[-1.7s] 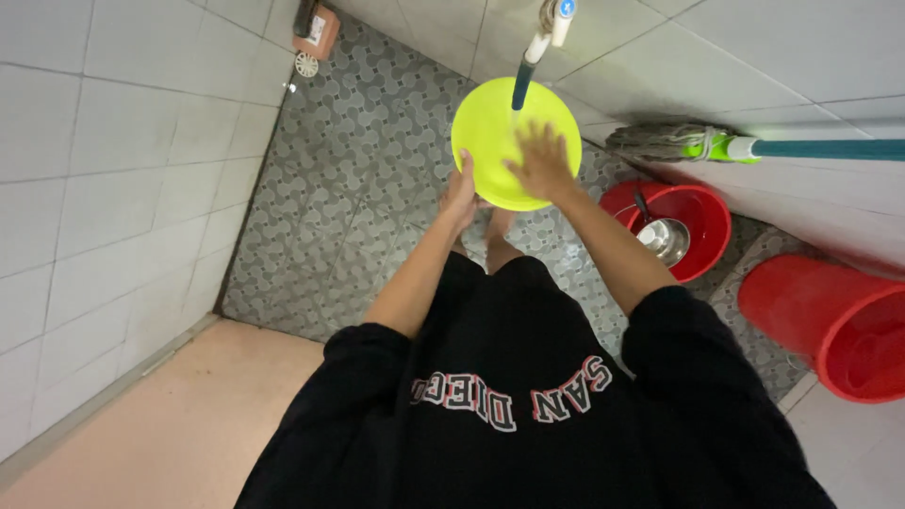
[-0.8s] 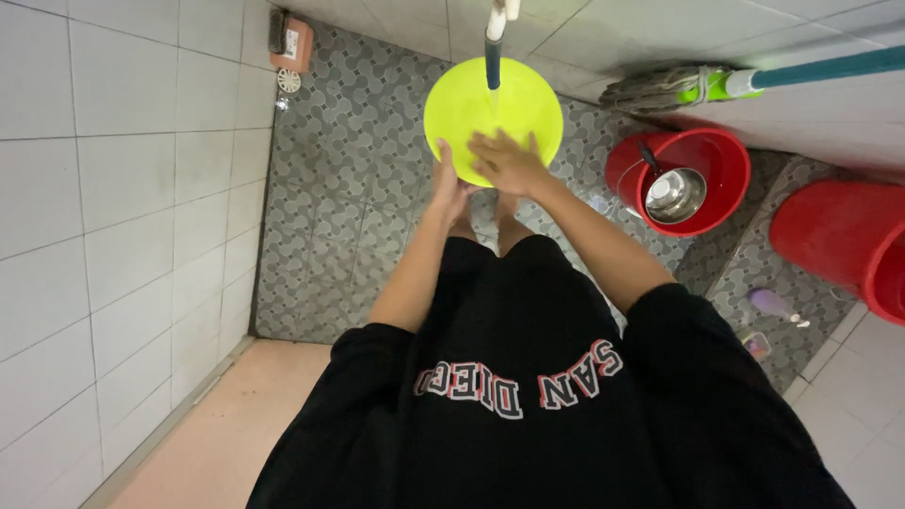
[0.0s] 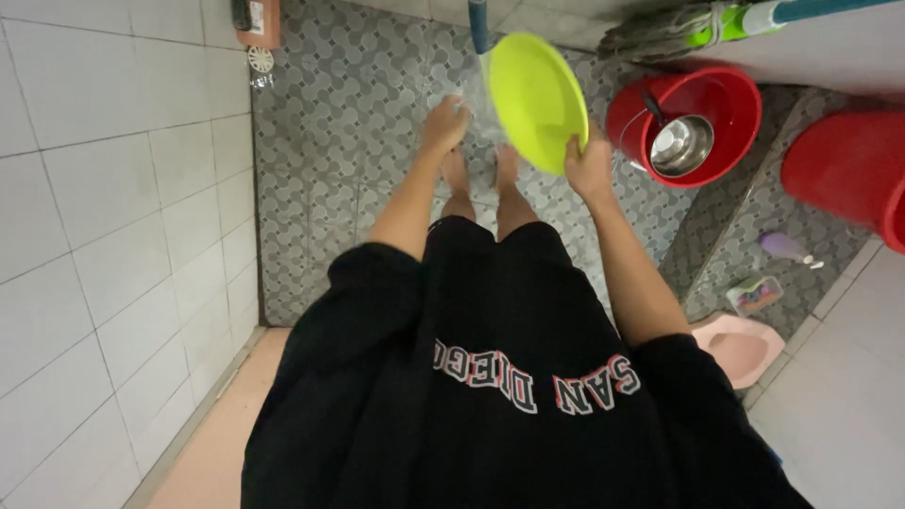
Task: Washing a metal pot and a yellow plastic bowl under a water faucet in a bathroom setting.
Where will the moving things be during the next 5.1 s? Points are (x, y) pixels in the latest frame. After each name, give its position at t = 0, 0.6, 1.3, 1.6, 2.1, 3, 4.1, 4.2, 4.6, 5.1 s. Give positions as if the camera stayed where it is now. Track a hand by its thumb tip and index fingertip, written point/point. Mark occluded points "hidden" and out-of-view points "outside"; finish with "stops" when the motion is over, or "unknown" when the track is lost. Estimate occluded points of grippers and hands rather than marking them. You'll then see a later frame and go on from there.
yellow plastic bowl: (539, 105) (571, 94) (501, 103) (526, 116) (522, 100) (509, 89) (491, 100) (501, 98) (511, 106) (475, 82)
left hand: (467, 100)/(460, 93) (509, 60)/(500, 67) (499, 137)/(497, 102) (539, 57)/(537, 57) (487, 63)/(492, 75) (449, 102)/(463, 111) (433, 111)/(452, 108) (443, 110)/(454, 112) (453, 114)/(455, 122) (419, 109)/(432, 99)
right hand: (569, 137)/(570, 124) (586, 139)/(582, 132) (508, 95)/(503, 96) (556, 114)/(543, 112) (519, 131)/(521, 120) (462, 121)/(456, 87) (475, 109)/(480, 69) (476, 103)/(482, 66) (488, 84)/(508, 41) (505, 109)/(523, 66)

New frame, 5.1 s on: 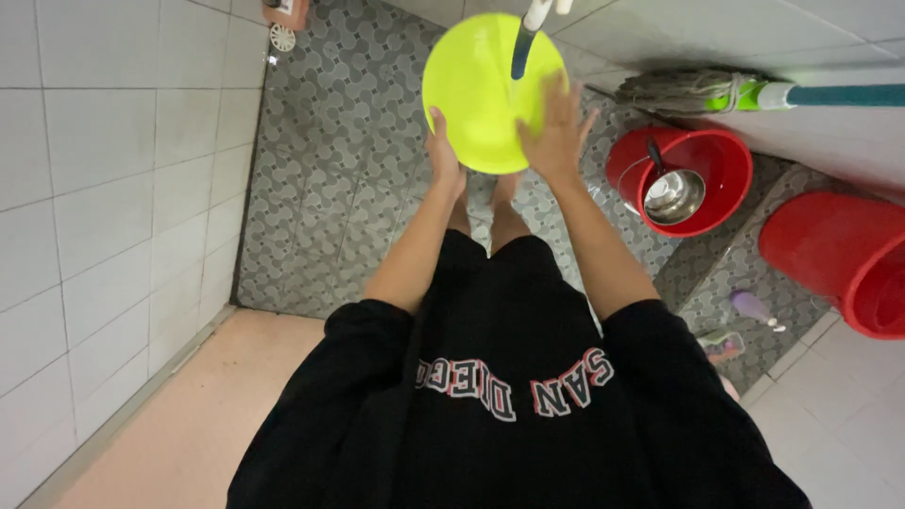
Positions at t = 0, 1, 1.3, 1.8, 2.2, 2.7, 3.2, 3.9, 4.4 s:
yellow plastic bowl: (495, 93) (554, 100) (556, 97) (543, 84) (530, 75) (499, 88) (498, 91) (514, 124) (578, 127)
left hand: (434, 109)/(449, 102) (579, 64)/(549, 39) (584, 104)/(583, 76) (505, 118)/(501, 106) (496, 126)/(489, 110) (473, 141)/(467, 123) (472, 131)/(469, 119) (486, 133)/(486, 116) (553, 49)/(544, 46)
right hand: (520, 125)/(545, 86) (567, 149)/(561, 147) (569, 143)/(572, 130) (561, 128)/(556, 126) (523, 124)/(534, 116) (464, 102)/(471, 59) (537, 126)/(570, 98) (545, 147)/(534, 145) (596, 165)/(589, 157)

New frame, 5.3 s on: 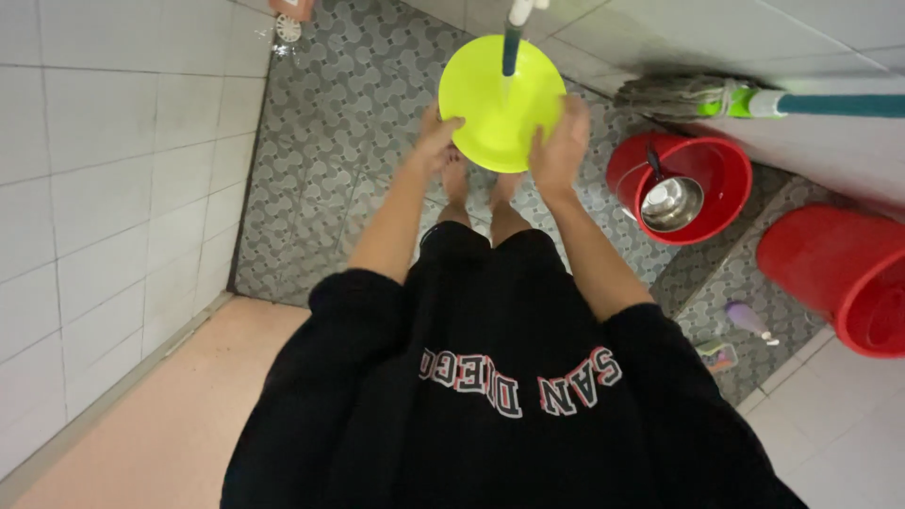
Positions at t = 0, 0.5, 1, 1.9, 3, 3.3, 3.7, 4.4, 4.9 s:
yellow plastic bowl: (502, 103) (490, 129) (474, 105) (510, 146) (547, 124) (538, 125) (501, 111) (445, 111) (492, 141)
left hand: (466, 118)/(464, 100) (437, 135)/(448, 136) (438, 122)/(441, 117) (508, 94)/(510, 77) (524, 88)/(515, 82) (504, 56)/(492, 52) (466, 122)/(467, 103) (411, 127)/(421, 126) (440, 143)/(450, 144)
right hand: (540, 119)/(565, 105) (445, 97)/(463, 63) (465, 167)/(464, 136) (526, 180)/(528, 170) (544, 158)/(548, 150) (542, 165)/(549, 156) (516, 145)/(528, 131) (461, 159)/(462, 136) (444, 129)/(467, 97)

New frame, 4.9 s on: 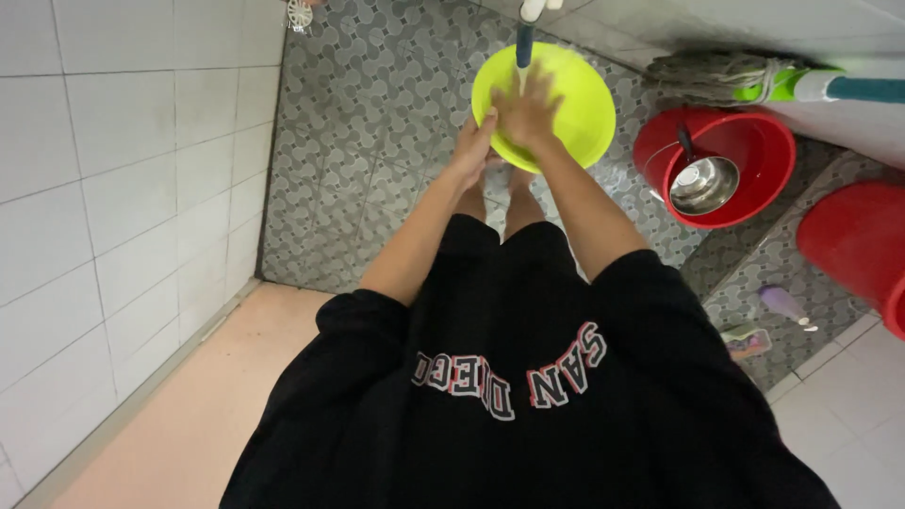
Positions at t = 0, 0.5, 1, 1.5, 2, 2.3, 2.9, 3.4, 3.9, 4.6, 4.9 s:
yellow plastic bowl: (544, 107) (554, 109) (521, 79) (574, 73) (598, 93) (608, 73) (558, 77) (564, 111) (580, 69) (575, 82) (599, 93)
left hand: (489, 110)/(498, 112) (499, 126)/(500, 112) (491, 113)/(483, 89) (529, 95)/(519, 74) (615, 39)/(603, 25) (601, 68)/(605, 45) (527, 108)/(528, 77) (618, 88)/(617, 63) (506, 68)/(511, 68) (581, 80)/(567, 57) (600, 27)/(587, 39)
right hand: (493, 95)/(518, 60) (504, 59)/(535, 28) (520, 144)/(516, 122) (594, 126)/(594, 116) (623, 140)/(621, 128) (622, 125)/(622, 112) (569, 102)/(590, 84) (594, 121)/(586, 120) (617, 106)/(609, 101) (598, 87)/(604, 74) (603, 130)/(608, 106)

